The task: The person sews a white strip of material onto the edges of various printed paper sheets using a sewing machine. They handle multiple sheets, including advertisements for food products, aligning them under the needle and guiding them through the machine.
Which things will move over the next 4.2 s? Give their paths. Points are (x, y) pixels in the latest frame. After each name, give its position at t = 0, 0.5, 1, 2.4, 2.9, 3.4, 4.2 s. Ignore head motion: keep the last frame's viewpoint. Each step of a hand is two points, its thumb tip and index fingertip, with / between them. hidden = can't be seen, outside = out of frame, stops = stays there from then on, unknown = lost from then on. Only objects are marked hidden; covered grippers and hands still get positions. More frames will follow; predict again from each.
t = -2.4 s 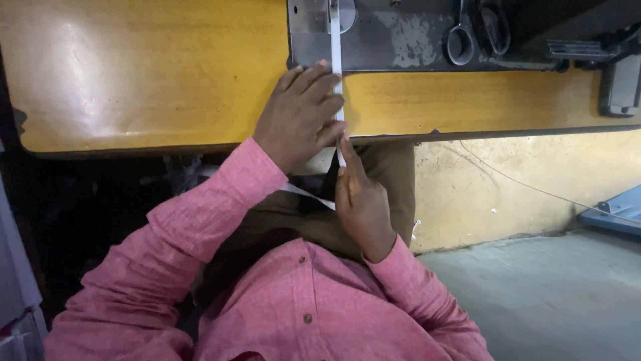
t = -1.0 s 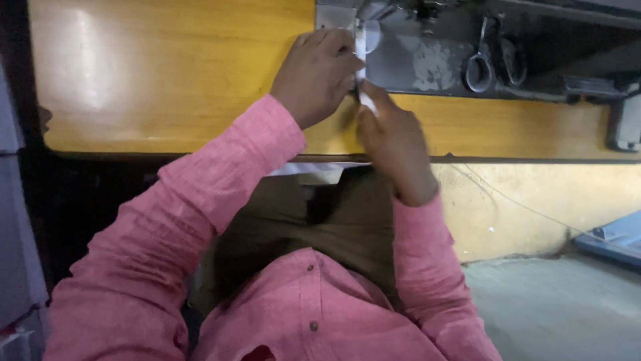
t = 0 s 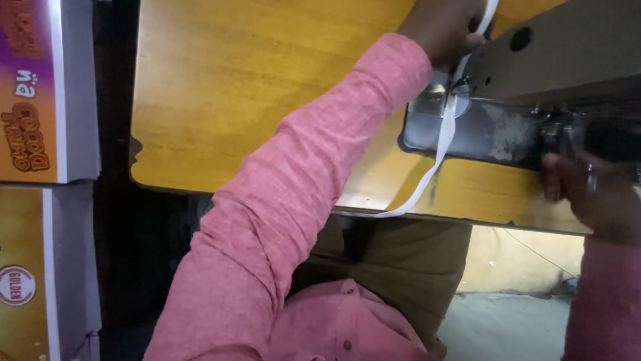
white fabric strip: (444, 145) (444, 138) (443, 140) (473, 213) (461, 182) (448, 199) (446, 201)
large metal scissors: (563, 135) (523, 135) (528, 128) (554, 138) stops
left hand: (483, 39)/(477, 37) (488, 44)/(469, 37) (487, 12)/(476, 22) outside/(410, 339) (464, 199)/(483, 160) (454, 200)/(457, 171) (454, 184)/(451, 162)
right hand: (545, 157)/(548, 179) (510, 153)/(515, 135) (525, 129)/(529, 110) (473, 245)/(474, 200) (429, 238)/(454, 206) (430, 252)/(448, 224) (437, 244)/(450, 217)

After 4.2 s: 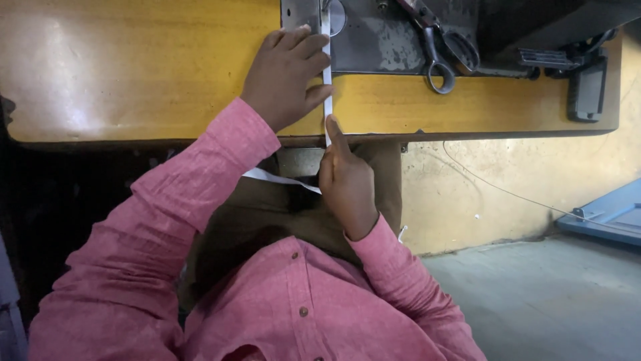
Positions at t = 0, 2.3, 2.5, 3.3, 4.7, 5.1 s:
white fabric strip: (329, 108) (326, 96) (323, 101) (335, 146) (330, 96) (325, 72)
red tomato paste advert sheet: hidden hidden hidden (254, 100) outside outside
right hand: (330, 153)/(332, 121) (328, 153)/(333, 126) (325, 155)/(330, 127) (338, 167)/(338, 134) (335, 111)/(329, 83) (329, 85)/(323, 57)

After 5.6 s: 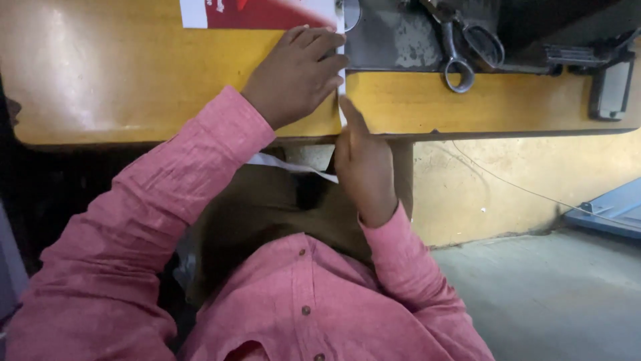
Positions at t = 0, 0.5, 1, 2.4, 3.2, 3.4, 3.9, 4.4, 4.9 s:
white fabric strip: (343, 105) (344, 121) (341, 105) (340, 119) (347, 140) (346, 138) (346, 126) (346, 124) (344, 103)
red tomato paste advert sheet: (258, 8) outside outside outside outside outside outside outside hidden
blue and yellow Zesta advert sheet: hidden hidden hidden (206, 67) (269, 98) (268, 96) (270, 93) (269, 74) (265, 32)
left hand: (338, 80)/(344, 65) (352, 140)/(346, 111) (350, 117)/(346, 88) (286, 107)/(276, 101) (338, 119)/(337, 98) (339, 116)/(339, 91) (337, 107)/(351, 82) (350, 109)/(346, 73) (337, 110)/(340, 96)
right hand: (347, 132)/(344, 98) (343, 187)/(345, 153) (343, 176)/(345, 143) (348, 176)/(347, 141) (354, 172)/(350, 140) (350, 175)/(352, 142) (345, 180)/(348, 148) (345, 176)/(347, 143) (343, 146)/(339, 113)

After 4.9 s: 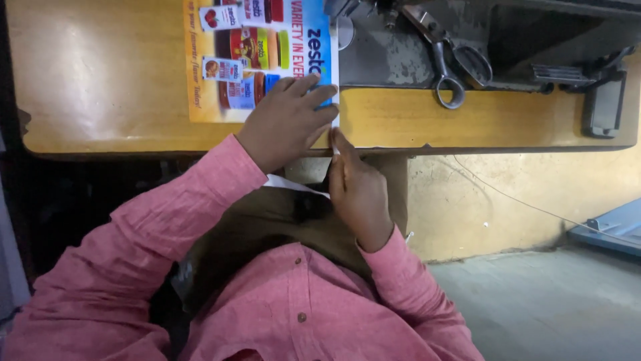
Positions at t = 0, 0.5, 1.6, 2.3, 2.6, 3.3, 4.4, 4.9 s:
white fabric strip: (335, 120) (334, 98) (324, 130) (331, 145) (336, 141) (337, 154) (336, 110) (335, 134)
blue and yellow Zesta advert sheet: (260, 55) (256, 18) (254, 24) (254, 24) (254, 24) (254, 24) (254, 24) hidden
purple and orange cocoa advert sheet: hidden hidden outside (164, 124) (261, 146) (263, 142) (259, 84) (258, 73)
left hand: (330, 127)/(333, 114) (325, 87)/(331, 81) outside (227, 146)/(229, 147) (354, 190)/(332, 172) (331, 139)/(338, 106) (338, 98)/(334, 68) (341, 122)/(335, 89)
right hand: (333, 161)/(331, 130) (339, 117)/(334, 90) (326, 195)/(332, 163) (338, 195)/(339, 162) (348, 194)/(340, 164) (339, 200)/(342, 169) (338, 145)/(339, 119) (335, 186)/(338, 153)

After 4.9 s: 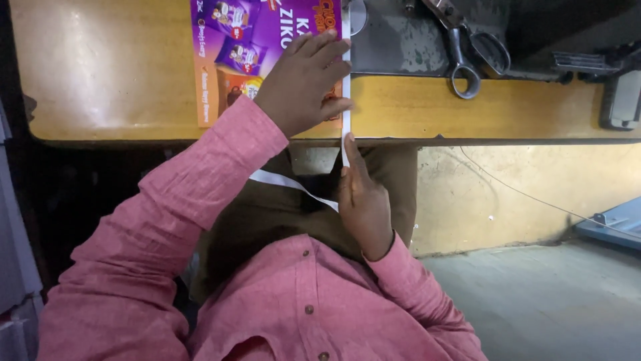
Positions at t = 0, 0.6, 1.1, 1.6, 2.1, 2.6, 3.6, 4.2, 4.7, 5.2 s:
white fabric strip: (347, 120) (345, 131) (347, 111) (347, 85) (348, 108) (346, 111) (338, 122) (349, 136) (354, 146) (352, 137)
purple and orange cocoa advert sheet: (268, 56) (270, 39) (269, 19) outside (262, 8) stops
golden biscuit advert sheet: outside outside outside outside outside outside outside (252, 111) (277, 128) (276, 126)
left hand: (353, 108)/(347, 74) (353, 122)/(346, 97) (334, 111)/(345, 101) (335, 67)/(342, 61) (343, 90)/(349, 79) (295, 172)/(299, 140) outside (323, 116)/(326, 110) (349, 128)/(339, 116) (339, 118)/(342, 94)
right hand: (346, 173)/(349, 141) (347, 162)/(344, 128) (350, 146)/(350, 113) (353, 104)/(348, 77) (347, 152)/(345, 113) (343, 185)/(342, 149) (336, 192)/(339, 161) (347, 188)/(350, 151) (359, 185)/(359, 155) (351, 187)/(356, 155)

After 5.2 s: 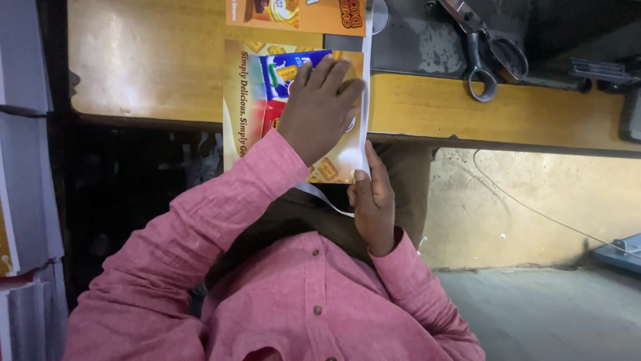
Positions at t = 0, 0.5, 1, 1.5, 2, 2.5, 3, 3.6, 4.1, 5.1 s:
white fabric strip: (365, 125) (363, 126) (362, 116) (363, 116) (365, 101) (362, 114) (363, 97) (364, 66) (369, 67) (363, 113)
golden biscuit advert sheet: (292, 112) (291, 110) (291, 108) (292, 94) (294, 59) (292, 52) (293, 27) outside outside (296, 11)
left hand: (354, 107)/(358, 84) (362, 109)/(367, 86) (367, 120)/(362, 95) (366, 102)/(364, 75) (368, 73)/(366, 50) (366, 100)/(366, 75) (361, 98)/(359, 82) (351, 56)/(356, 54) (358, 44)/(358, 43) (368, 132)/(365, 102)
right hand: (361, 173)/(368, 145) (358, 175)/(362, 148) (358, 175)/(361, 149) (362, 158)/(364, 131) (364, 131)/(370, 104) (359, 162)/(360, 130) (366, 138)/(365, 109) (370, 85)/(363, 57) (373, 78)/(369, 53) (357, 175)/(362, 145)

